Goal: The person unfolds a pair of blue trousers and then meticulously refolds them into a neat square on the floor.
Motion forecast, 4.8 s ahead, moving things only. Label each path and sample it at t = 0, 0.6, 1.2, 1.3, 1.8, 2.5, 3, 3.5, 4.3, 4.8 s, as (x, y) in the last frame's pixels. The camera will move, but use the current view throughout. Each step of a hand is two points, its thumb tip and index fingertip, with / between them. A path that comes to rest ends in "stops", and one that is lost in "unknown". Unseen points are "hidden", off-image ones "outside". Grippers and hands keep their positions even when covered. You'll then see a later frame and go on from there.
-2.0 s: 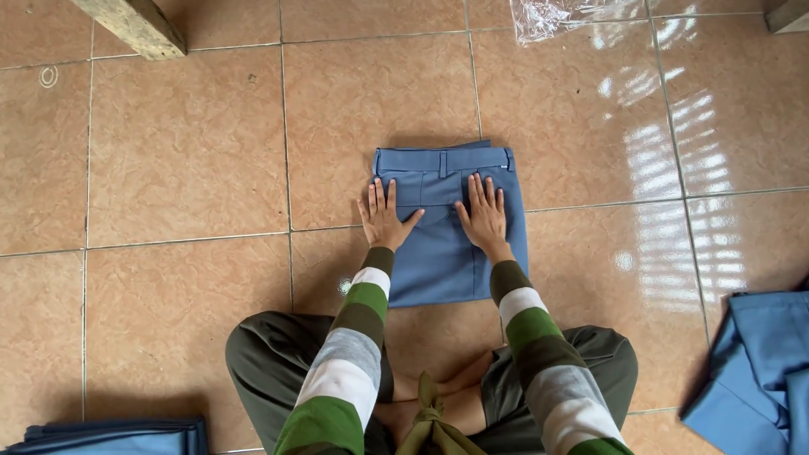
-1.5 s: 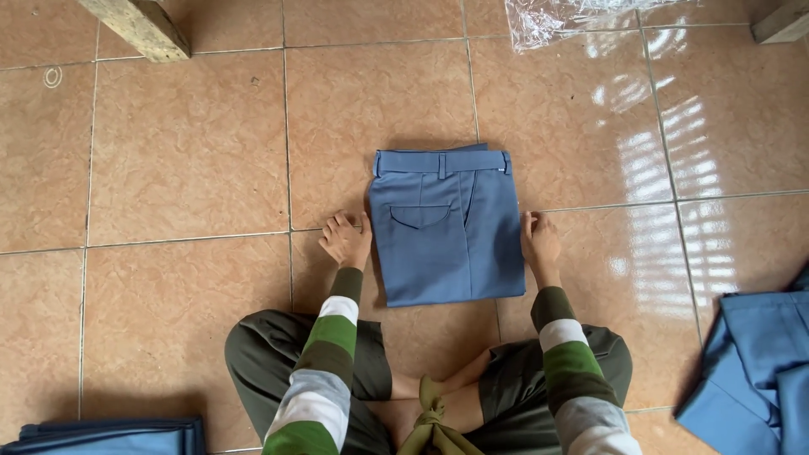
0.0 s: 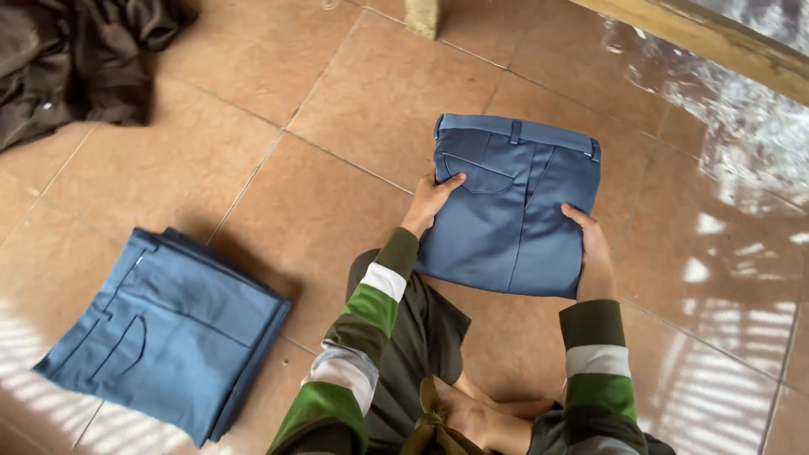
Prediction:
blue trousers: (508, 206) (333, 182) (205, 253) (182, 278) (179, 320) (173, 326) (184, 317) stops
left hand: (470, 176)/(460, 175) (261, 186)/(261, 192) (124, 290)/(126, 293) (102, 318)/(102, 322) (127, 369)/(125, 381) (90, 374)/(63, 404) (169, 334)/(123, 346) (193, 311)/(152, 314) (369, 172)/(339, 144) (513, 198)/(501, 162)
right hand: (564, 205)/(572, 207) (374, 158)/(389, 149) (223, 216)/(236, 206) (198, 239)/(211, 229) (230, 291)/(240, 264) (238, 291)/(229, 268) (204, 341)/(193, 314) (215, 326)/(201, 303) (375, 185)/(390, 151) (521, 211)/(550, 187)

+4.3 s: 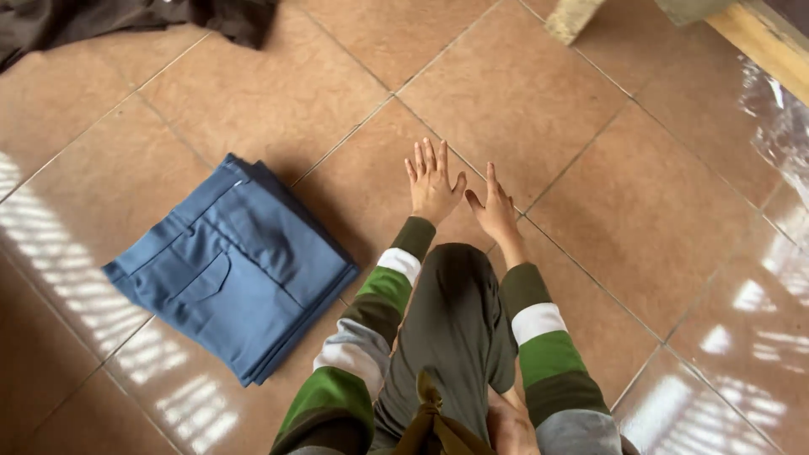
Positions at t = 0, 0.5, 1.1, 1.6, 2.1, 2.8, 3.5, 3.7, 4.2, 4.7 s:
blue trousers: hidden hidden outside outside outside outside outside outside outside (770, 397)
left hand: (463, 178)/(441, 141) (600, 246)/(599, 207) (661, 351)/(677, 316) outside outside outside outside outside outside (630, 356)/(650, 363)
right hand: (467, 193)/(491, 163) (604, 261)/(641, 245) (679, 368)/(711, 365) outside outside outside outside outside outside (700, 367)/(681, 361)

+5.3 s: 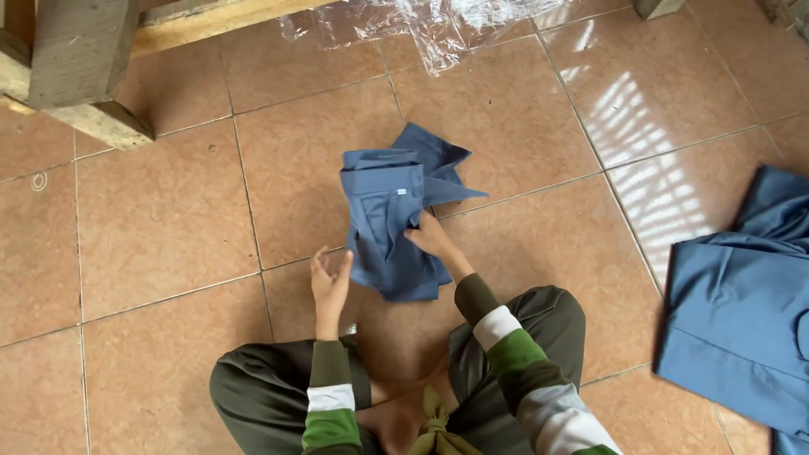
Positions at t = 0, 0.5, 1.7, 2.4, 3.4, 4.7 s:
blue trousers: (398, 212) (397, 207) (346, 220) (317, 241) (325, 210) (361, 216)
left hand: (352, 250)/(326, 248) (362, 191)/(326, 198) (247, 229)/(237, 232) (259, 167)/(266, 161) (218, 184)/(211, 170) (266, 269)/(249, 301)
right hand: (406, 234)/(404, 216) (380, 266)/(386, 253) (397, 148)/(401, 149) (276, 181)/(267, 138) (394, 242)/(392, 224) (422, 251)/(407, 236)

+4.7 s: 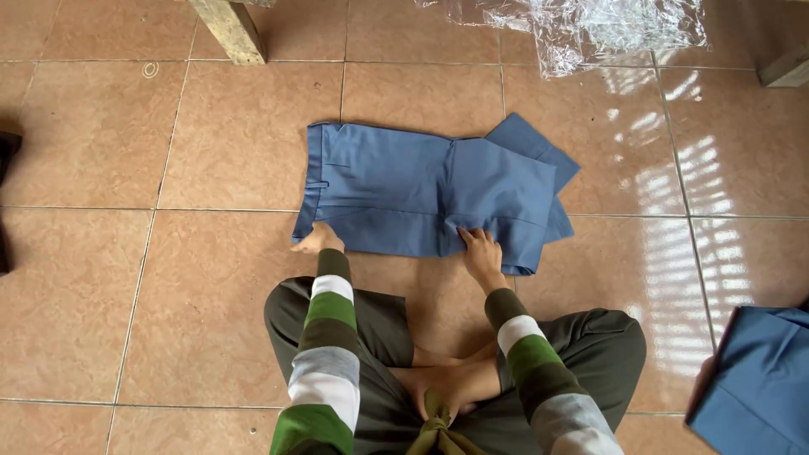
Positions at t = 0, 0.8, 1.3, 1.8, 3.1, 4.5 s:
blue trousers: (430, 196) (406, 186) (397, 181) (379, 184) (369, 188) (362, 187)
left hand: (317, 224)/(292, 249) (373, 228)/(340, 206) (434, 259)/(425, 221) (372, 222)/(364, 209) (414, 250)/(374, 214) (418, 260)/(374, 215)
right hand: (470, 248)/(459, 230) (478, 243)/(477, 242) (478, 245)/(520, 220) (478, 224)/(482, 218) (526, 241)/(558, 219) (580, 207)/(596, 214)

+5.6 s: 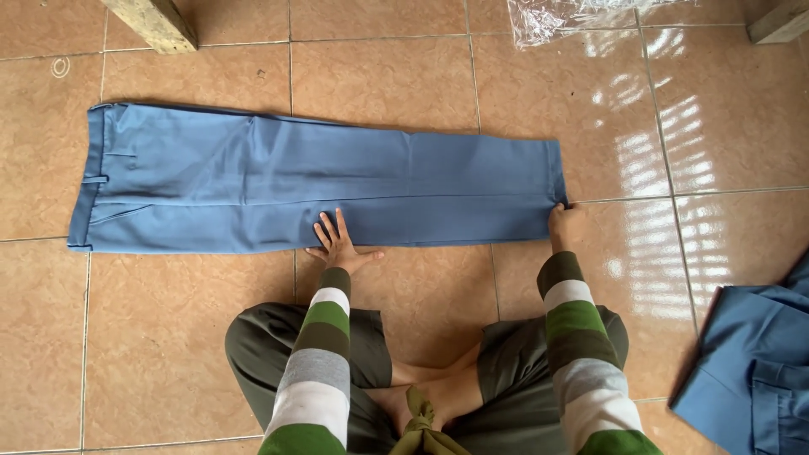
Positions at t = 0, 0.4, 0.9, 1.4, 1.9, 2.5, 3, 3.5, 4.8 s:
blue trousers: (322, 185) (327, 189) (331, 198) stops
left hand: (384, 254)/(335, 207) (385, 254)/(343, 210) (350, 227)/(313, 202) (355, 237)/(314, 206) (356, 239)/(314, 208) stops
right hand: (561, 204)/(562, 207) (557, 207)/(575, 198) (495, 203)/(516, 186) (470, 220)/(485, 197) (515, 206)/(546, 189) (395, 217)/(394, 193) (507, 183)/(532, 166) (391, 232)/(401, 206) (551, 209)/(563, 204)

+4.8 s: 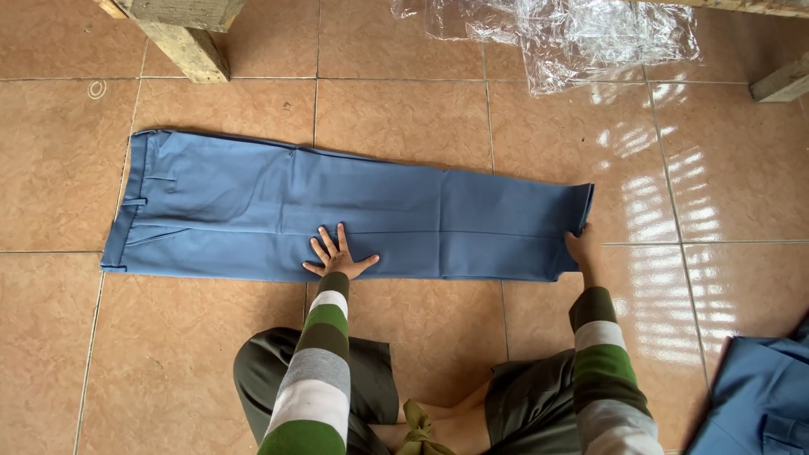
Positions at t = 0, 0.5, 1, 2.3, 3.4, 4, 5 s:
left hand: (378, 254)/(338, 223) (377, 254)/(337, 222) (360, 242)/(329, 220) (383, 248)/(357, 230) (367, 249)/(357, 223) (379, 248)/(364, 223) (377, 248)/(361, 223)
right hand: (565, 233)/(576, 228) (484, 237)/(495, 214) (513, 239)/(519, 214) (413, 222)/(424, 208) (455, 228)/(474, 210) (416, 235)/(428, 211) (401, 233)/(399, 206)

